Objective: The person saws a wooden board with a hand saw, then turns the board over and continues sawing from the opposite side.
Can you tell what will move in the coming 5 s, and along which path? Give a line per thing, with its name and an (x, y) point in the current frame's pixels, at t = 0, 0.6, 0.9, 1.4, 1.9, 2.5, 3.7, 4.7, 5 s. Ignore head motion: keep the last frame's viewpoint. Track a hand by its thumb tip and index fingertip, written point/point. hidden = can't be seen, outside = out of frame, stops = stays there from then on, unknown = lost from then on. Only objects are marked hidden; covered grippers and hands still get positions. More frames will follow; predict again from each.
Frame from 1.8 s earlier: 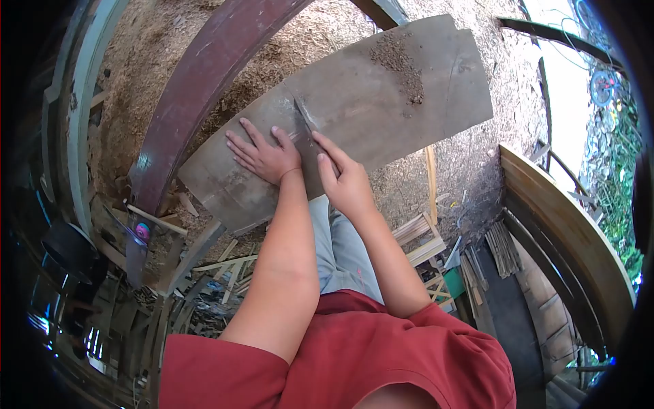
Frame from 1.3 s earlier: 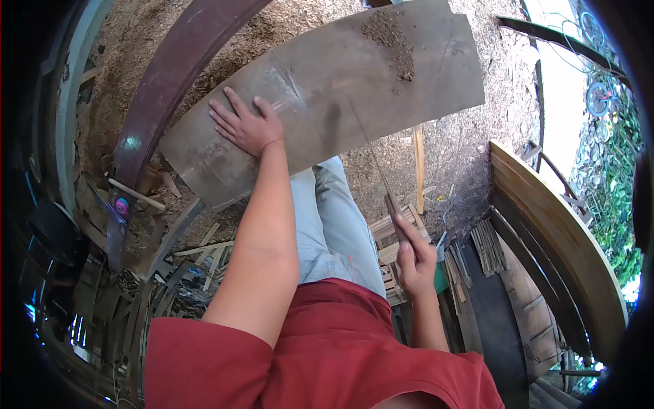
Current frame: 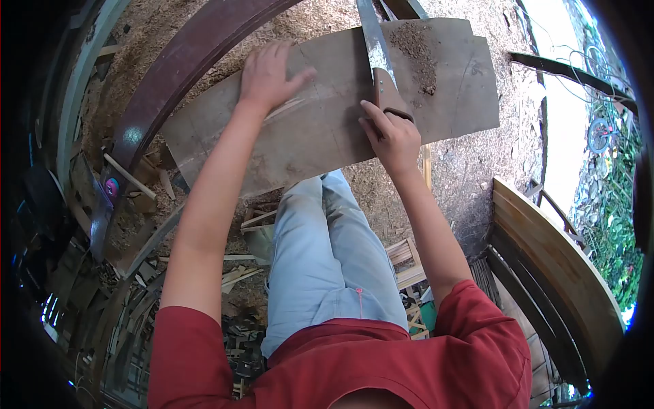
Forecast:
wide brown wooden board: (327, 104) (328, 101) (340, 85) (320, 43) (306, 90) (304, 133) (292, 142) (309, 131) (312, 133)
hand saw with wooden handle: (380, 63) (424, 101) (481, 105) (475, 77) (488, 28) outside (279, 5) (328, 132) (314, 138)
left hand: (302, 63)/(275, 34) (308, 49)/(298, 52) (268, 45)/(259, 63) (200, 69)/(220, 61) (259, 157)/(260, 147) (342, 211)/(353, 215) (270, 125)/(264, 114) (273, 75)/(264, 86) (270, 81)/(264, 89)
right hand: (365, 118)/(364, 103) (390, 159)/(396, 149) (416, 155)/(424, 142) (409, 99)/(424, 88) (426, 51)/(437, 65) (392, 69)/(414, 71) (294, 64)/(311, 62) (341, 196)/(334, 175) (334, 203)/(345, 162)

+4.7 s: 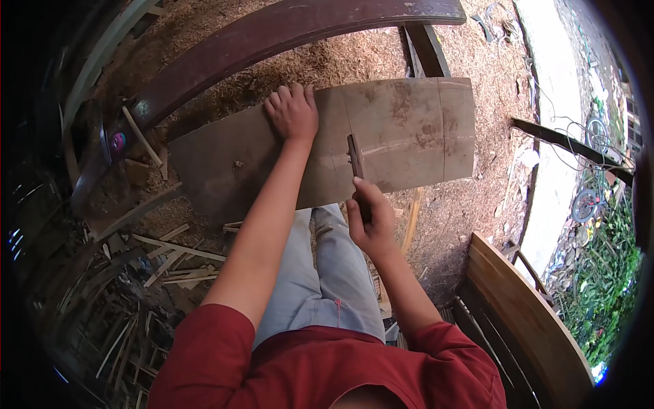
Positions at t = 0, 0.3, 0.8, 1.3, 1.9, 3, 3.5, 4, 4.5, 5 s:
hand saw with wooden handle: (353, 145) (340, 147) (327, 137) (325, 138) (326, 135) (325, 132) (326, 125) (331, 134) (330, 126) (324, 105)
right hand: (348, 202)/(350, 180) (342, 206)/(361, 173) (331, 196)/(345, 161) (328, 199)/(341, 160) (330, 198)/(343, 157) (329, 192)/(342, 151) (332, 185)/(345, 146) (337, 192)/(348, 153) (333, 182)/(347, 144) (331, 161)/(341, 128)

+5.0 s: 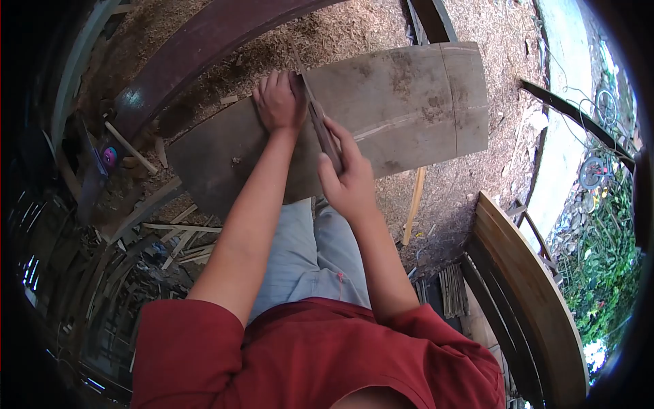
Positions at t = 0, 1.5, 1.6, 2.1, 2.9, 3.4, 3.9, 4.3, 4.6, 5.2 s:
hand saw with wooden handle: (314, 104) (329, 142) (322, 125) (313, 100) (313, 100) (318, 107) (318, 100) (316, 106) (332, 153) (318, 107)
left hand: (293, 73)/(290, 80) (294, 74)/(290, 78) (292, 75)/(289, 76) (291, 75)/(289, 78) (292, 74)/(290, 76) (292, 73)/(289, 76) (293, 76)/(289, 79) (293, 92)/(277, 72) stops
right hand: (327, 168)/(335, 128) (338, 198)/(347, 157) (329, 183)/(338, 142) (321, 157)/(331, 119) (324, 161)/(331, 121) (327, 172)/(336, 131) (325, 150)/(333, 113) (324, 155)/(332, 117) (342, 210)/(351, 166) (323, 155)/(325, 116)

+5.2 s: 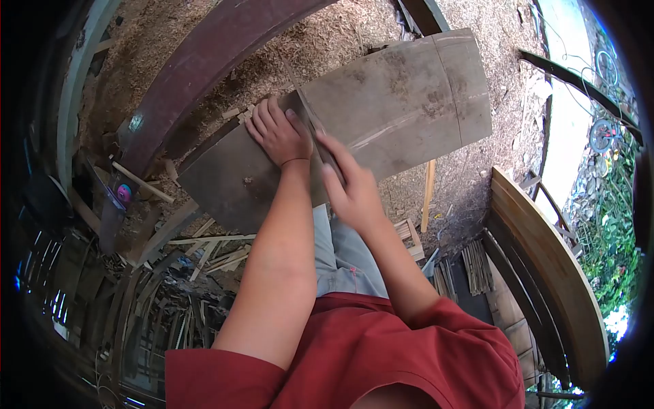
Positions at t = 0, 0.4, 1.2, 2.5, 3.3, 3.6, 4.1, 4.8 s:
hand saw with wooden handle: (317, 131) (318, 130) (323, 141) (331, 156) (339, 169) (314, 121) (328, 154) (316, 124)
right hand: (328, 177)/(325, 139) (336, 174)/(330, 144) (338, 184)/(333, 151) (345, 203)/(343, 168) (356, 213)/(352, 181) (329, 170)/(325, 137) (342, 200)/(340, 165) (333, 169)/(327, 135)

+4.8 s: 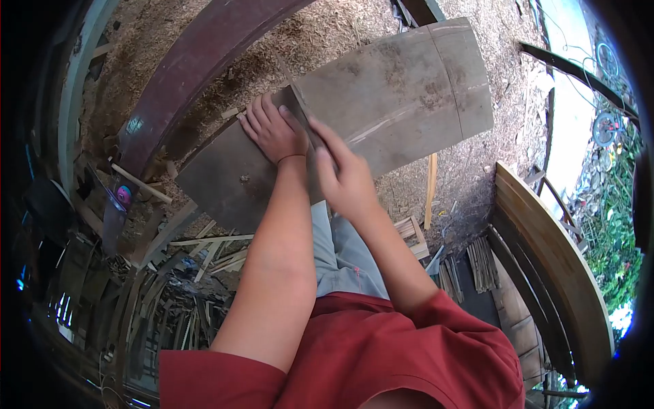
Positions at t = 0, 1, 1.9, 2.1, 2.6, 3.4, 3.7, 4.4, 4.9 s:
hand saw with wooden handle: (308, 118) (312, 125) (322, 144) (333, 159) (330, 153) (336, 163) (313, 129) (324, 146) (310, 123)
right hand: (327, 164)/(320, 128) (327, 170)/(325, 136) (340, 186)/(336, 149) (351, 208)/(347, 172) (346, 199)/(345, 164) (350, 209)/(345, 177) (329, 174)/(322, 144) (343, 190)/(336, 158) (332, 166)/(323, 135)

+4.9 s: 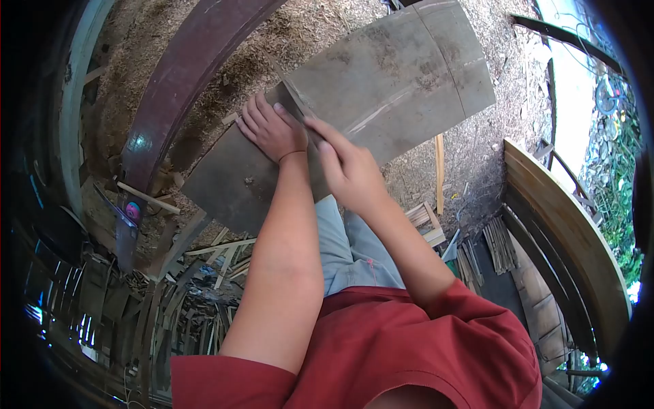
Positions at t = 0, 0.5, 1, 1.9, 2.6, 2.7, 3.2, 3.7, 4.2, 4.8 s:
wide brown wooden board: (332, 112) (329, 117) (320, 127) (317, 131) (310, 132) (307, 133) (310, 131) (324, 122) (336, 112) (341, 110)
hand saw with wooden handle: (302, 116) (299, 113) (299, 131) (306, 134) (292, 122) (280, 102) (288, 109) (306, 122) (318, 130) (298, 92)
right hand: (330, 157)/(317, 127) (323, 154)/(313, 122) (331, 185)/(323, 142) (340, 176)/(324, 147) (321, 156)/(310, 120) (311, 139)/(303, 107) (316, 144)/(303, 118) (323, 164)/(323, 124) (327, 170)/(329, 131) (312, 144)/(314, 106)

